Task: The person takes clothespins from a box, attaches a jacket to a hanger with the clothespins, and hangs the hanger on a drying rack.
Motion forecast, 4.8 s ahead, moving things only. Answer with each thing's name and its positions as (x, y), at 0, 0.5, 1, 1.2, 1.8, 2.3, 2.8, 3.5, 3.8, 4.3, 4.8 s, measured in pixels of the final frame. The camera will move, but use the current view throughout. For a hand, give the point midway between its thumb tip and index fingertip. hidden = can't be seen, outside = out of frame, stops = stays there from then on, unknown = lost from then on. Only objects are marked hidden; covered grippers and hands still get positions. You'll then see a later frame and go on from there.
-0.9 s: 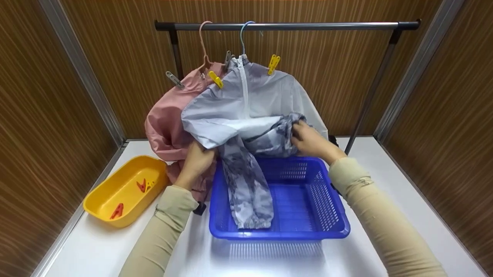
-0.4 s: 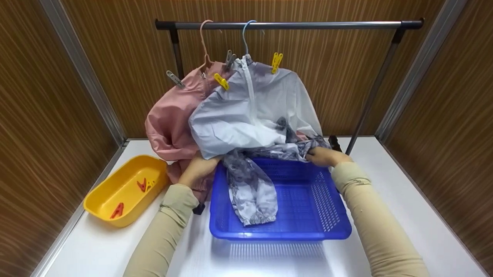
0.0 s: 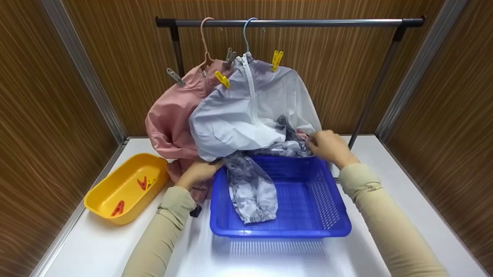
blue plastic basket: (280, 196) (280, 196) (280, 196) (280, 196) (280, 196) (280, 196) (277, 201) (288, 202) (301, 203) (318, 200) (321, 199)
left hand: (226, 156) (226, 157) (225, 162) (224, 160) (226, 163) (227, 163) (226, 162) (235, 169) (242, 169) (250, 162) (222, 173)
right hand: (312, 146) (276, 188) (284, 179) (292, 142) (311, 149) (294, 154) (295, 151) (341, 167) (348, 176) (366, 176) (369, 176)

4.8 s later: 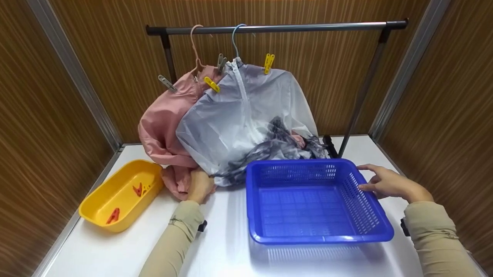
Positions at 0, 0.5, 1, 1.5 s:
left hand: (217, 178) (231, 183) (242, 181) (240, 193)

